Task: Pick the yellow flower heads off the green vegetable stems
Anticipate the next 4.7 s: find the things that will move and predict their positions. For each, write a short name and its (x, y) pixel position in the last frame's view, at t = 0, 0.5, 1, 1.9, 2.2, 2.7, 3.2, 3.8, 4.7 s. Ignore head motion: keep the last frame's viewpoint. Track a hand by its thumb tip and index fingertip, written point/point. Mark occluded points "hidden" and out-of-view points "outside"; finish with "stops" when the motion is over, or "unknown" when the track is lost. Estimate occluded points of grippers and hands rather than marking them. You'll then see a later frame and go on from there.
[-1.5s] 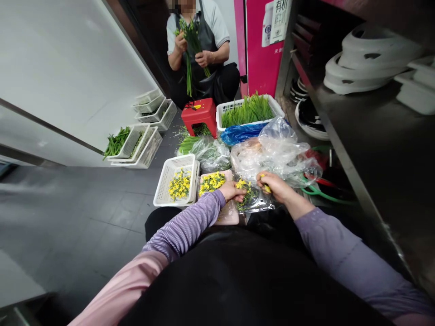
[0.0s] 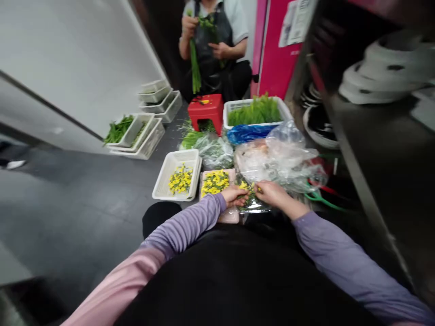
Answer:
bunch of yellow flower heads: (257, 188) (261, 191) (278, 189) (271, 192) (269, 191) (263, 186) (269, 190) (269, 192) (266, 188)
handful of yellow-flowered green stems: (244, 188) (249, 188) (252, 185) (255, 186) (255, 185) (253, 189) (253, 187) (247, 183) (251, 185)
left hand: (249, 192)/(251, 194) (257, 194)/(254, 195) (257, 192)/(258, 190) (260, 191)/(259, 192) (259, 191)/(259, 192) (260, 195)/(259, 195) (260, 191)/(260, 192) (253, 183)/(256, 185) (257, 185)/(257, 187)
right hand: (259, 193)/(258, 193) (261, 195)/(258, 194) (271, 185)/(270, 183) (263, 186)/(266, 187) (262, 187)/(263, 187) (255, 188)/(258, 186) (260, 184)/(262, 185) (260, 186)/(262, 187) (258, 183)/(260, 184)

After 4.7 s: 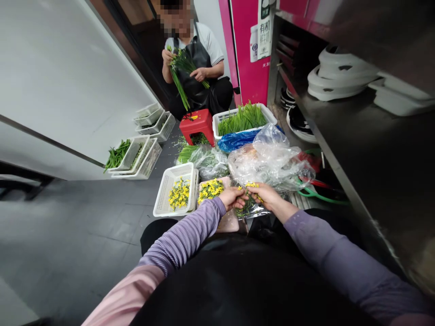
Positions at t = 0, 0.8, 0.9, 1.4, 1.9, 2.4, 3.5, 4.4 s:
left hand: (246, 189)/(247, 192) (247, 198)/(250, 196) (248, 199)/(251, 196) (248, 193)/(247, 194) (239, 190)/(240, 194) (213, 217)/(216, 217) (234, 194)/(231, 199) (224, 204)/(222, 206)

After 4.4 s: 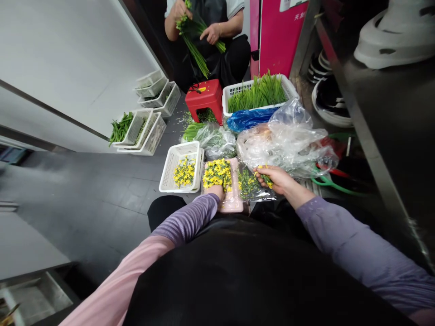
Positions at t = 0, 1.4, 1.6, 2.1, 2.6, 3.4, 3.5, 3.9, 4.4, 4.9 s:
bunch of yellow flower heads: (266, 177) (254, 179) (252, 190) (253, 180) (249, 160) (256, 179) (254, 179) (244, 186) (257, 174) (253, 175)
handful of yellow-flowered green stems: hidden (235, 180) (235, 188) (234, 180) (240, 164) (238, 174) (237, 176) (236, 188) (238, 173) (239, 173)
left hand: (229, 186)/(227, 188) (239, 184)/(239, 181) (242, 189)/(242, 188) (241, 180)/(238, 181) (245, 165)/(244, 168) (242, 177)/(242, 176) (241, 179)/(242, 178) (240, 185)/(242, 184) (238, 175)/(242, 175) (243, 173)/(243, 177)
right hand: (256, 171)/(255, 170) (247, 177)/(245, 177) (244, 186)/(244, 185) (244, 174)/(245, 172) (242, 159)/(245, 160) (248, 172)/(248, 174) (246, 174)/(248, 176) (244, 186)/(237, 181) (247, 172)/(249, 173) (244, 173)/(247, 173)

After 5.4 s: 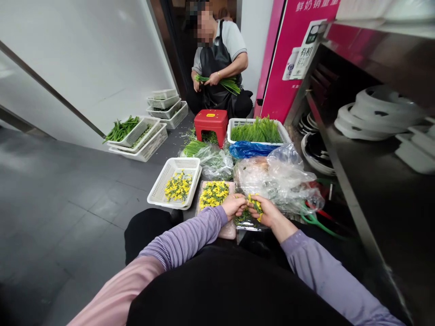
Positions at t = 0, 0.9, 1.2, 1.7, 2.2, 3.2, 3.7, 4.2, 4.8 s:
bunch of yellow flower heads: (256, 206) (257, 196) (259, 195) (254, 199) (257, 198) (263, 201) (261, 203) (250, 202) (255, 199)
handful of yellow-flowered green stems: hidden hidden hidden hidden hidden hidden (211, 196) (228, 198) (237, 192)
left hand: (251, 201)/(246, 203) (252, 203)/(251, 207) (253, 202)/(251, 205) (249, 204)/(250, 204) (253, 206)/(253, 206) (208, 198)/(211, 195) (213, 200)/(212, 197) (229, 197)/(222, 197) (241, 192)/(240, 193)

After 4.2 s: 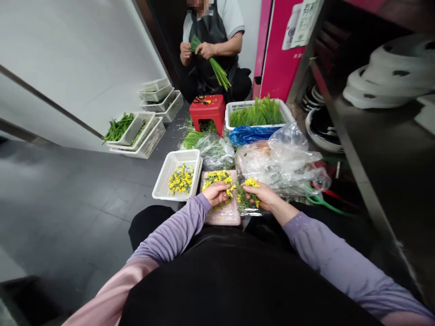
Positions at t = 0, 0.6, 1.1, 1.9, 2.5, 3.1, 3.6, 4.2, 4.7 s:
bunch of yellow flower heads: (252, 189) (257, 186) (261, 190) (266, 186) (258, 186) (260, 185) (270, 182) (262, 182) (265, 183)
handful of yellow-flowered green stems: (229, 187) (238, 180) (241, 184) (244, 186) (244, 184) (244, 182) (243, 187) hidden hidden
left hand: (230, 186)/(223, 187) (242, 181)/(242, 182) (252, 185)/(249, 187) (249, 181)/(253, 188) (249, 183)/(249, 188) (255, 185)/(248, 188) (251, 195)/(246, 193) (257, 190)/(256, 189) (256, 188)/(256, 193)
right hand: (246, 187)/(247, 185) (249, 186)/(251, 186) (253, 181)/(249, 181) (259, 178)/(259, 180) (251, 188)/(255, 188) (254, 190)/(255, 188) (260, 184)/(263, 184) (253, 182)/(254, 184) (255, 180)/(258, 184)

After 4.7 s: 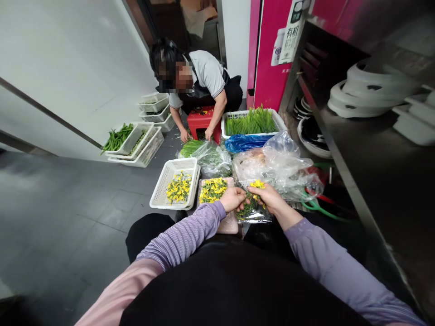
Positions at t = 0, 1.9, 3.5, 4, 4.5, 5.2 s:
bunch of yellow flower heads: (258, 190) (257, 193) (269, 188) (260, 195) (259, 196) (246, 199)
left hand: (249, 195)/(250, 200) (206, 201)/(206, 200) (233, 204)/(229, 207) (219, 212)/(217, 212) unknown
right hand: (248, 188)/(251, 191) (247, 189)/(248, 187) (259, 181)/(261, 183) (253, 187)/(254, 186) (251, 189)/(251, 189) (239, 196)/(237, 193)

